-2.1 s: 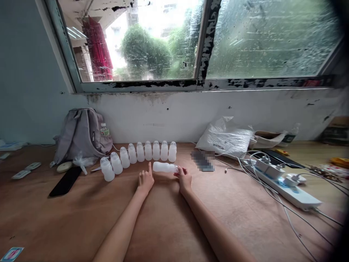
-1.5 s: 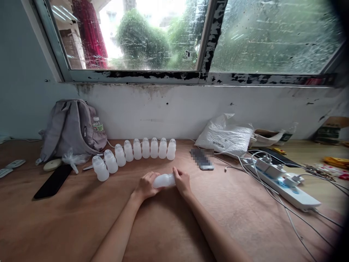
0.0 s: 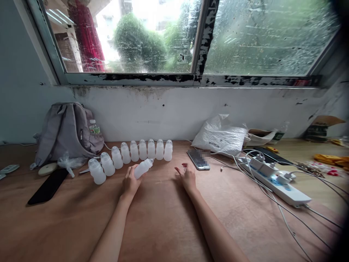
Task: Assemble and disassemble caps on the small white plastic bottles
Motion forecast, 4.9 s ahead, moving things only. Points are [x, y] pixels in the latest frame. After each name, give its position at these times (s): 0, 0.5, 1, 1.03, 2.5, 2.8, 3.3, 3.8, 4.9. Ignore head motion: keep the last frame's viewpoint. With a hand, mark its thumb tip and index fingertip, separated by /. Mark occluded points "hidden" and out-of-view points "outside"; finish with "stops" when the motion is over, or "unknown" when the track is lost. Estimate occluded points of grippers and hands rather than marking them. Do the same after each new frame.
white plastic bottle body: [141, 170] [146, 169] [157, 182] [158, 182] [153, 185] [151, 178] [152, 167] [179, 151] [177, 154]
white screw ring: [148, 164] [153, 164] [166, 175] [166, 175] [165, 174] [168, 171] [157, 183] [157, 183] [146, 176]
clear silicone nipple: [152, 160] [157, 160] [171, 171] [172, 171] [170, 171] [172, 170] [157, 180] [157, 181] [148, 174]
left hand: [143, 172]/[138, 165] [148, 174]/[144, 165] [160, 187]/[156, 178] [161, 188]/[157, 179] [152, 179]/[159, 189] [147, 171]/[156, 179] [151, 174]/[148, 166] [161, 188]/[156, 174] [147, 177]/[149, 171]
right hand: [176, 166]/[182, 164] [180, 171]/[183, 164] [164, 169]/[166, 176] [165, 169]/[168, 176] [172, 167]/[169, 169] [174, 166]/[173, 164] [159, 174]/[161, 166] [179, 152]/[183, 147] [150, 175]/[149, 174]

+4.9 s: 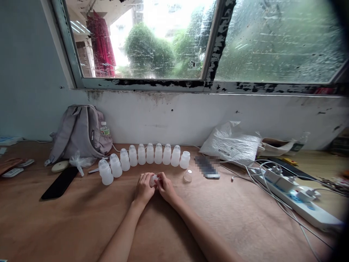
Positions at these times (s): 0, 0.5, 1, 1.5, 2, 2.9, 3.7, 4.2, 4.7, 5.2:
white screw ring: [153, 180] [153, 181] [147, 176] [138, 175] stops
clear silicone nipple: [155, 178] [157, 180] [160, 176] [164, 175] stops
white plastic bottle body: [175, 158] [175, 158] [175, 158] [175, 158] [175, 158] [172, 188] [163, 194] [151, 179] [161, 181] [173, 193]
clear dome cap: [177, 148] [177, 148] [177, 148] [177, 148] [177, 148] [188, 179] [197, 177] [180, 175] [182, 175] [184, 175]
white screw ring: [177, 151] [177, 151] [177, 151] [177, 151] [177, 151] [182, 182] [174, 183] [155, 166] [169, 174] [182, 185]
clear silicone nipple: hidden hidden hidden hidden hidden hidden [179, 180] [156, 160] [173, 170] hidden
left hand: [154, 181]/[156, 175] [156, 183]/[156, 177] [149, 179]/[146, 172] [139, 177]/[135, 172] [137, 176]/[133, 170] [176, 201]/[169, 177] [163, 184]/[173, 192] [151, 173]/[156, 175] [167, 186]/[164, 174] [180, 199]/[175, 198]
right hand: [157, 180]/[156, 178] [160, 180]/[157, 179] [161, 180]/[159, 174] [168, 178]/[164, 173] [172, 174]/[172, 164] [182, 175]/[185, 173] [195, 174]/[194, 172] [182, 176]/[182, 170] [183, 175]/[183, 167] [178, 177]/[176, 175]

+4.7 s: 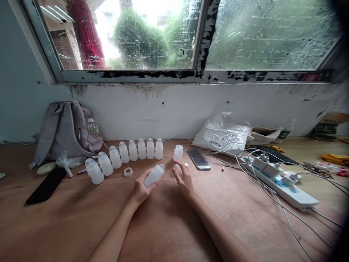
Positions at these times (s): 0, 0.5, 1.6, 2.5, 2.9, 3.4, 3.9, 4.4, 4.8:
white plastic bottle body: [152, 177] [165, 187] [148, 186] [154, 187] [148, 174] [154, 170] [169, 152] stops
white screw ring: [160, 169] [173, 179] [159, 171] [171, 172] [159, 186] [159, 186] [159, 186] [159, 186] [149, 176]
clear silicone nipple: [163, 165] hidden [163, 166] [176, 170] [159, 183] [159, 183] [160, 183] [160, 183] [150, 174]
left hand: [157, 182]/[154, 170] [170, 193]/[166, 192] [147, 177]/[160, 184] [153, 178]/[159, 182] [150, 173]/[149, 170] [155, 178]/[148, 165] [164, 196]/[160, 181] [162, 191]/[158, 182] [150, 179]/[148, 172]
right hand: [174, 169]/[174, 162] [168, 172]/[167, 170] [167, 174]/[166, 169] [178, 168]/[175, 167] [162, 179]/[160, 177] [160, 162]/[160, 164] [170, 147]/[168, 147] [170, 148]/[169, 147] [157, 164]/[155, 162]

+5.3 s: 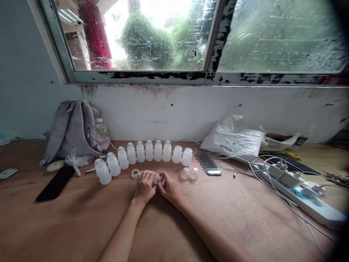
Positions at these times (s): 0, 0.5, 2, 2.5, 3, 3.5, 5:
white screw ring: [156, 179] [158, 181] [145, 173] stops
clear silicone nipple: [159, 178] [161, 179] [170, 173] [167, 173] [167, 173] [166, 174] hidden
white plastic bottle body: [167, 153] [167, 153] [167, 153] [167, 153] [167, 153] [167, 153] [170, 162]
clear dome cap: [167, 143] [167, 143] [167, 143] [167, 143] [167, 143] [167, 143] [180, 145]
white screw ring: [167, 146] [167, 146] [167, 146] [167, 146] [167, 146] [167, 146] [178, 150]
left hand: [157, 181]/[158, 175] [159, 183]/[159, 176] [145, 177]/[145, 169] [145, 177]/[144, 168] [148, 178]/[147, 169] [149, 178]/[147, 169] [162, 184]/[155, 171]
right hand: [161, 182]/[160, 177] [164, 183]/[161, 179] [172, 175]/[168, 169] [170, 176]/[166, 170] [168, 175]/[165, 171] [167, 175]/[165, 172] [175, 146]/[178, 143]

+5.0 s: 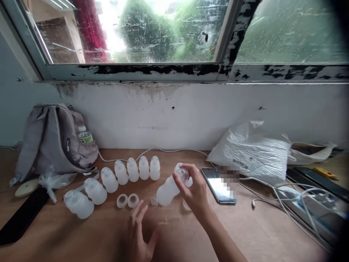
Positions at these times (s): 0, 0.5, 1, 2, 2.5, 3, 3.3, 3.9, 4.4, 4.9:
white plastic bottle body: [168, 191] [161, 242] [169, 259] [152, 238] [153, 251] outside outside outside [147, 223] [149, 218]
clear dome cap: [182, 172] [161, 208] [185, 219] [181, 211] [179, 209] stops
white screw ring: [178, 178] [179, 199] [180, 228] [154, 216] [153, 227] [152, 243] [149, 228] [156, 231] [165, 228] [161, 243]
clear silicone nipple: hidden hidden hidden [155, 207] [154, 218] [153, 232] [150, 220] [158, 222] [166, 218] [162, 238]
left hand: [156, 228]/[147, 207] [173, 255]/[171, 243] outside [163, 247]/[161, 233] [164, 256]/[160, 249] outside outside outside [149, 232]/[150, 213] [153, 231]/[146, 208]
right hand: [175, 175]/[179, 170] [156, 211]/[156, 215] [174, 215]/[179, 222] [174, 202]/[173, 202] [138, 227]/[140, 219] [143, 252]/[134, 233] [152, 227]/[149, 216] [159, 212]/[162, 215] [165, 215]/[167, 220] [156, 216]/[155, 210]

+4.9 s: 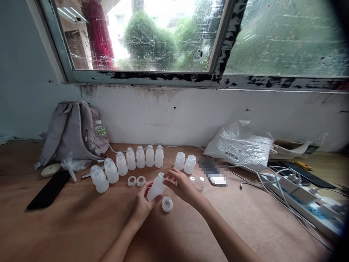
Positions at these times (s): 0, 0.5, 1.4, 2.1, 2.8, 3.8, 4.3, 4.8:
white plastic bottle body: [156, 188] [169, 159] stops
white screw ring: [167, 205] [167, 205] [158, 197] [156, 200] [155, 194] [149, 183] [149, 182] [147, 181]
clear silicone nipple: [167, 201] [167, 201] [161, 194] [159, 197] [167, 185] [172, 181] stops
left hand: [160, 195]/[154, 182] [157, 192]/[155, 184] [162, 201]/[159, 192] [164, 204]/[158, 197] [158, 198]/[155, 186] [150, 187]/[151, 179] [147, 187]/[149, 180] [145, 187]/[146, 180]
right hand: [164, 181]/[162, 178] [172, 154]/[172, 155] [160, 194]/[162, 192] [163, 198]/[159, 194] [169, 189]/[164, 185] [173, 183]/[170, 180] stops

